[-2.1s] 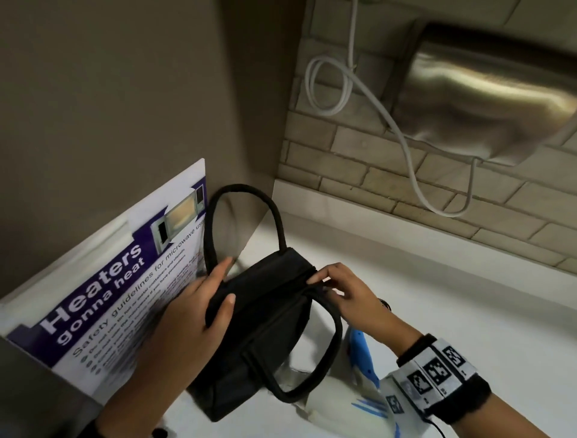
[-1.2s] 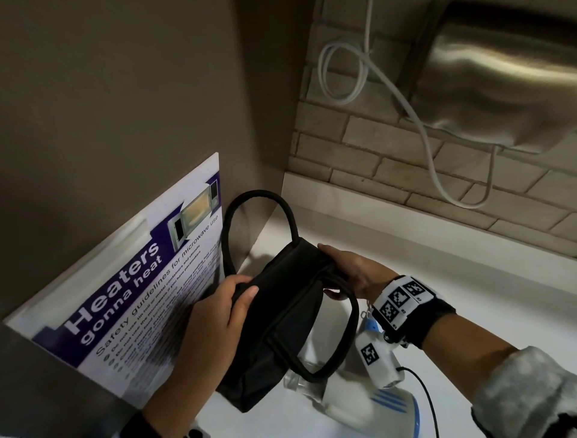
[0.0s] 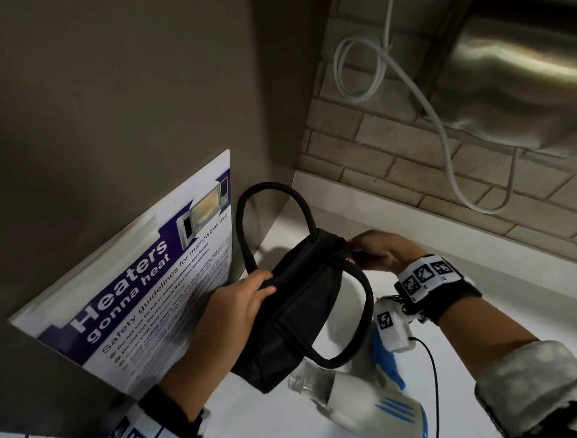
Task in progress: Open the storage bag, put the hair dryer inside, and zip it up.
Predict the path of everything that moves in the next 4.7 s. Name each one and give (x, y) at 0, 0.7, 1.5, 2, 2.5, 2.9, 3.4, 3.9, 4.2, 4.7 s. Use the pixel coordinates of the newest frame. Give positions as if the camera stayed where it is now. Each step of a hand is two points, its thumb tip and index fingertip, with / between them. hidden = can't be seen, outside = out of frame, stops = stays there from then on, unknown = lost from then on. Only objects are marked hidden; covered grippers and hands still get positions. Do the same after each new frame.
black zippered storage bag: (293, 307) (302, 291) (317, 280) (306, 293) (308, 300) (314, 306) (333, 300) stops
white and blue hair dryer: (374, 400) (374, 400) (374, 400) (374, 400) (374, 400) (374, 400) (374, 400) (409, 418) (431, 406) (435, 327)
left hand: (270, 290)/(275, 280) (274, 256)/(277, 245) (285, 244)/(292, 238) (279, 256)/(281, 235) (251, 248)/(259, 229) (289, 268)/(293, 248) (386, 327)/(402, 320) outside/(407, 408) outside/(444, 377) (452, 376)/(451, 268)
right hand: (348, 250)/(344, 251) (323, 239)/(317, 232) (272, 349)/(260, 362) (347, 302)/(327, 303) (386, 325)/(357, 326) (351, 311)/(339, 282) (422, 313)/(413, 303) (405, 321)/(388, 302) (402, 319)/(406, 317) (448, 281)/(428, 269)

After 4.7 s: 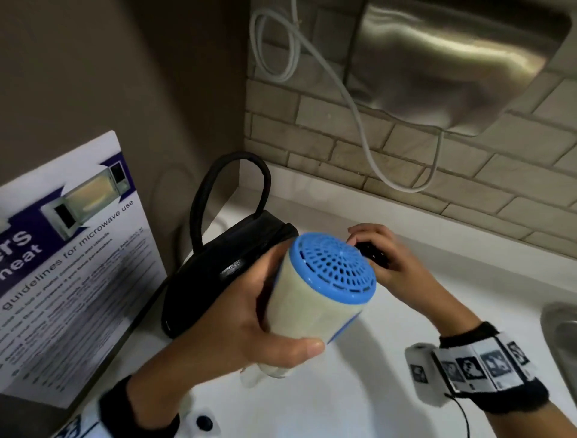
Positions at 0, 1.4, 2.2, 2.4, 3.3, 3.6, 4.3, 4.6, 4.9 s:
black zippered storage bag: (221, 266) (227, 289) (231, 295) (238, 290) (211, 276) (212, 281) (230, 278) (241, 277) (249, 268)
white and blue hair dryer: (317, 303) (202, 294) (213, 314) (221, 300) (177, 250) stops
left hand: (323, 348)/(328, 244) (204, 240)/(198, 253) (201, 243)/(202, 244) (202, 242)/(203, 243) (176, 244)/(183, 214) (189, 253)/(184, 217) (178, 307)/(172, 315) (188, 330)/(182, 337) (191, 306)/(187, 325)
right hand: (355, 258)/(345, 248) (253, 246)/(250, 228) (275, 266)/(249, 252) (267, 257)/(249, 246) (245, 236)/(257, 243) (227, 259)/(238, 267) (190, 316)/(197, 312) (168, 346)/(167, 327) (204, 313)/(201, 291)

